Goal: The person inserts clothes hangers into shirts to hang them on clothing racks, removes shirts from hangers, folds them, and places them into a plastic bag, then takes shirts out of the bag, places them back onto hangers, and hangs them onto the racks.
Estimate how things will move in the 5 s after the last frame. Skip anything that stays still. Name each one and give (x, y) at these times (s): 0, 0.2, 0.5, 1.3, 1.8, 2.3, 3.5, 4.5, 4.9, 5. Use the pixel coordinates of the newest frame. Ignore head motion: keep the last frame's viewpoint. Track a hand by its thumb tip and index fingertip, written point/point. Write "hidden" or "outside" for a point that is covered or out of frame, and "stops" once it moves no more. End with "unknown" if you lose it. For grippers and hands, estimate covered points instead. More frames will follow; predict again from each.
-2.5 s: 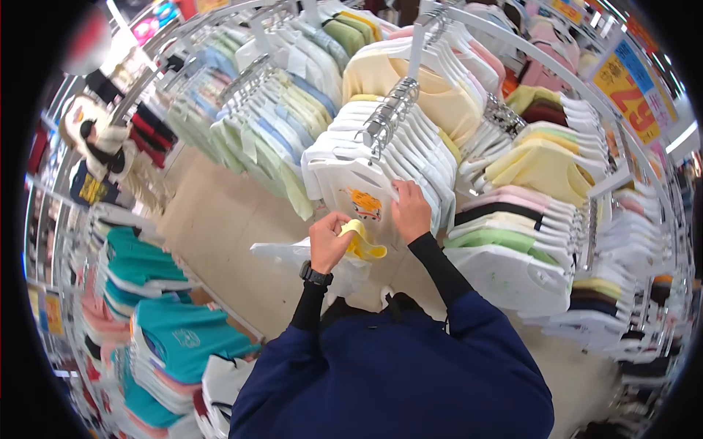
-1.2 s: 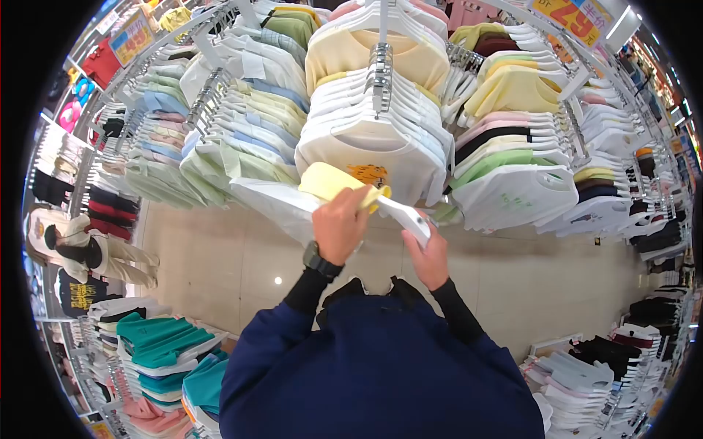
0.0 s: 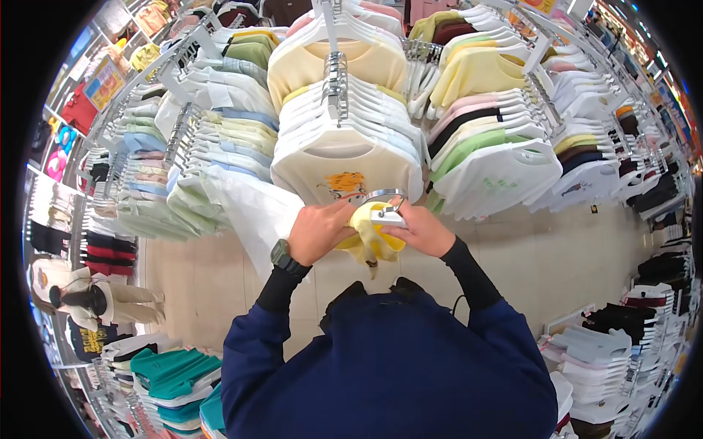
yellow printed T-shirt: (371, 236) (362, 234) (348, 236) (351, 235) (359, 218) (369, 212) (354, 203) (353, 206) stops
white plastic hanger: (384, 216) (377, 216) (373, 219) (351, 202) (341, 202) (366, 191) (357, 155) (328, 154) (336, 151) (338, 152)
translucent plastic bag: (255, 214) (258, 213) (243, 215) (237, 221) (252, 230) (265, 229) (279, 250) (276, 250) (283, 240) (284, 240)
left hand: (352, 228)/(352, 213) (343, 227)/(339, 212) (331, 230)/(329, 214) (318, 221)/(312, 207) (318, 221)/(309, 209) (347, 211)/(339, 199) (290, 196)/(281, 182) (288, 191)/(277, 185) (299, 186)/(290, 174) (297, 189)/(290, 174)
right hand: (384, 229)/(396, 212) (408, 214)/(406, 210) (390, 214)/(386, 205) (420, 199)/(420, 190) (431, 194)/(426, 182) (398, 191)/(384, 179) (397, 171)/(404, 158) (425, 197)/(430, 183) (391, 177)/(394, 160) (394, 174)/(397, 160)

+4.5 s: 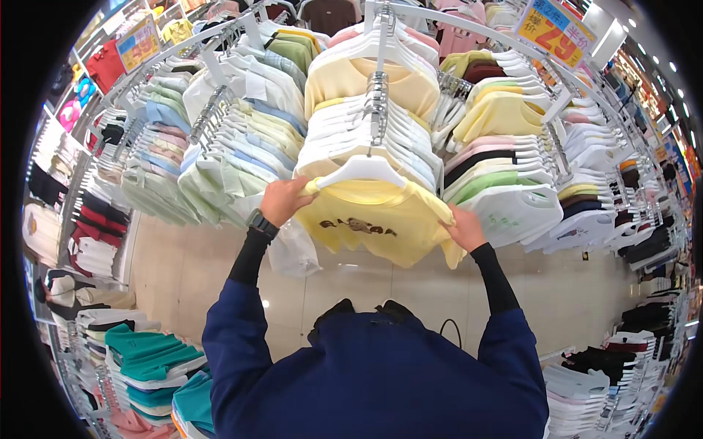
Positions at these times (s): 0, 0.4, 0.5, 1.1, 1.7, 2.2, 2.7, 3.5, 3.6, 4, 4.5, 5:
yellow printed T-shirt: (368, 222) (362, 221) (362, 221) (361, 206) (360, 206) (366, 204) stops
translucent plastic bag: (293, 250) (298, 242) (298, 242) (291, 242) (260, 246) (376, 266) (506, 267) (520, 254) (525, 252) (540, 240) (550, 250) (559, 246)
white T-shirt with green print: (514, 216) (514, 216) (514, 216) (514, 216) (514, 216) (514, 216) (517, 221) (525, 230) (524, 227) (529, 221) (539, 235) (547, 241)
white plastic hanger: (536, 189) (536, 189) (536, 189) (536, 189) (536, 189) (536, 189) (528, 184) (525, 200) (525, 197) (524, 197) (529, 205) (535, 205)
left hand: (316, 195)/(306, 187) (324, 192)/(315, 179) (321, 195)/(315, 180) (295, 199)/(294, 189) (291, 223)/(287, 214) (406, 251)/(415, 234) (498, 217)/(500, 202) (519, 206)/(519, 195) (526, 204)/(526, 193) (539, 201)/(538, 190) (546, 207)/(546, 195) (562, 203)/(558, 193)
right hand: (441, 223)/(448, 211) (413, 200)/(417, 185) (415, 198)/(419, 185) (429, 210)/(434, 201) (451, 253)/(453, 253) (501, 268)/(500, 267) (561, 219)/(566, 210) (555, 205)/(560, 192) (554, 202)/(559, 190) (557, 216)/(558, 208) (566, 232)/(562, 220) (569, 234)/(562, 219)

